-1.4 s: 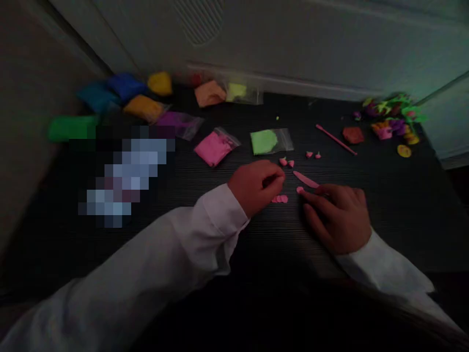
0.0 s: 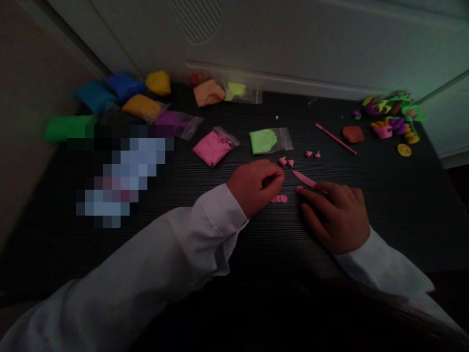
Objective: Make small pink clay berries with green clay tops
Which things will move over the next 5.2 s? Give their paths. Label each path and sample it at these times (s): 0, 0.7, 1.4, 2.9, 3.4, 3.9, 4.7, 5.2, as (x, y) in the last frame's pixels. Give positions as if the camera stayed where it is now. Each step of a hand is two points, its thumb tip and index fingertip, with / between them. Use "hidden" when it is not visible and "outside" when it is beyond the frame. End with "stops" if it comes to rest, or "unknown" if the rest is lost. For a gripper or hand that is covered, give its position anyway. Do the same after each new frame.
small pink clay disc: (300, 190) (299, 190) (300, 190) (288, 199) stops
right hand: (306, 209)/(301, 189) (307, 210)/(301, 190) (307, 191)/(302, 185) (295, 198)/(290, 195) (293, 198)/(289, 195) (293, 198)/(288, 195) (294, 204)/(288, 195) (294, 204)/(289, 195)

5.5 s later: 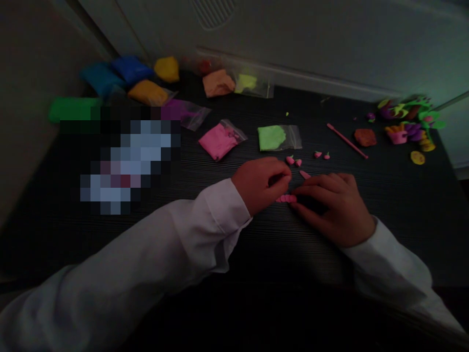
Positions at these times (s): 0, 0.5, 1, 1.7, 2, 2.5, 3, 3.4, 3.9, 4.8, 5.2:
right hand: (299, 207)/(294, 194) (298, 206)/(292, 196) (303, 206)/(293, 199) (301, 209)/(295, 206) (301, 210)/(294, 206) (296, 213)/(283, 200) (293, 214)/(281, 202) (291, 216)/(282, 202) (291, 215)/(282, 201) (328, 211)/(328, 199) (312, 193)/(307, 182)

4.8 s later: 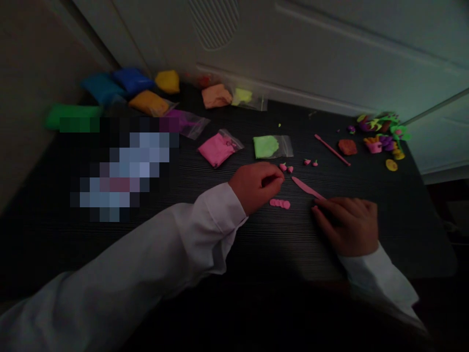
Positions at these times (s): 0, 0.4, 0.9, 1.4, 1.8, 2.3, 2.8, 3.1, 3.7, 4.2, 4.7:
strip of overlapping pink clay discs: (280, 203) (280, 203) (280, 203) (280, 203) (279, 204) (278, 204) (279, 207) (288, 180) (282, 182) (282, 198) (281, 198)
left hand: (282, 182)/(285, 183) (283, 180)/(285, 181) (282, 179)/(284, 179) (278, 175)/(283, 169) (279, 176)/(283, 170) (281, 178)/(284, 174) (283, 181)/(286, 176) (289, 190)/(290, 172) (282, 177)/(283, 169) (281, 186)/(286, 175) (273, 209)/(281, 203)
right hand: (317, 213)/(317, 203) (303, 197)/(298, 187) (297, 198)/(291, 190) (289, 210)/(283, 196) (287, 210)/(285, 206) (284, 213)/(278, 195) (285, 213)/(277, 204) (293, 189)/(289, 169) (302, 186)/(297, 166) (306, 185)/(298, 173) (298, 211)/(287, 196)

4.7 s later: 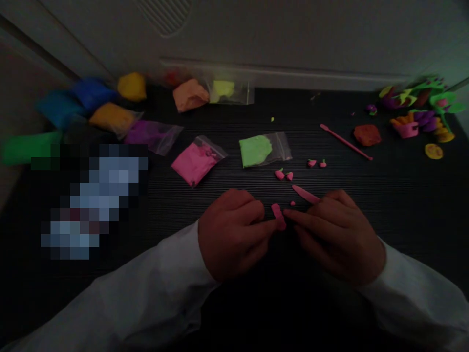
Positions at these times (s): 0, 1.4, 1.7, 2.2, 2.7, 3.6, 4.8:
left hand: (268, 234)/(280, 225) (267, 228)/(275, 216) (269, 240)/(279, 229) (270, 246)/(282, 233) (268, 242)/(281, 230) (269, 239)/(281, 227) (267, 236)/(277, 228)
right hand: (302, 232)/(286, 215) (295, 239)/(284, 229) (294, 239)/(285, 228) (296, 242)/(285, 232) (295, 250)/(283, 237) (298, 248)/(282, 236) (300, 247)/(284, 235)

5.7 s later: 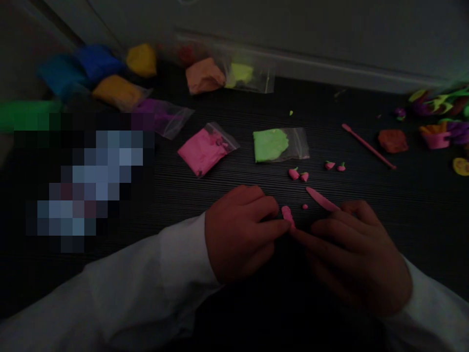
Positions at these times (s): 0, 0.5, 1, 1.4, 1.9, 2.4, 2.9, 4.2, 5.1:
left hand: (274, 236)/(287, 229) (274, 237)/(287, 227) (274, 238)/(284, 232) (275, 240)/(284, 232) (275, 236)/(286, 228) (275, 234)/(286, 227) (274, 235)/(287, 226) (274, 227)/(285, 219) (272, 225)/(290, 211)

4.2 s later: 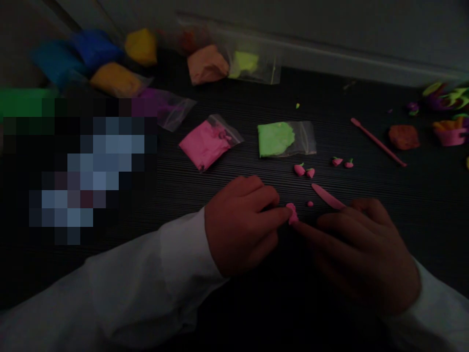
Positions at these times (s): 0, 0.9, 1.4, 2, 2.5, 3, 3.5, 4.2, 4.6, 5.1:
left hand: (278, 224)/(289, 216) (276, 222)/(295, 209) (278, 225)/(290, 216) (282, 232)/(289, 223) (280, 232)/(289, 223) (280, 230)/(286, 220) (280, 233)/(284, 226) (281, 230)/(291, 217) (282, 228)/(293, 214) (281, 225)/(295, 208)
right hand: (313, 249)/(295, 225) (311, 249)/(295, 225) (313, 245)/(295, 217) (312, 240)/(296, 210) (315, 237)/(298, 212) (317, 239)/(302, 214) (315, 242)/(297, 217) (323, 232)/(310, 210) (319, 235)/(306, 211) (311, 238)/(297, 212)

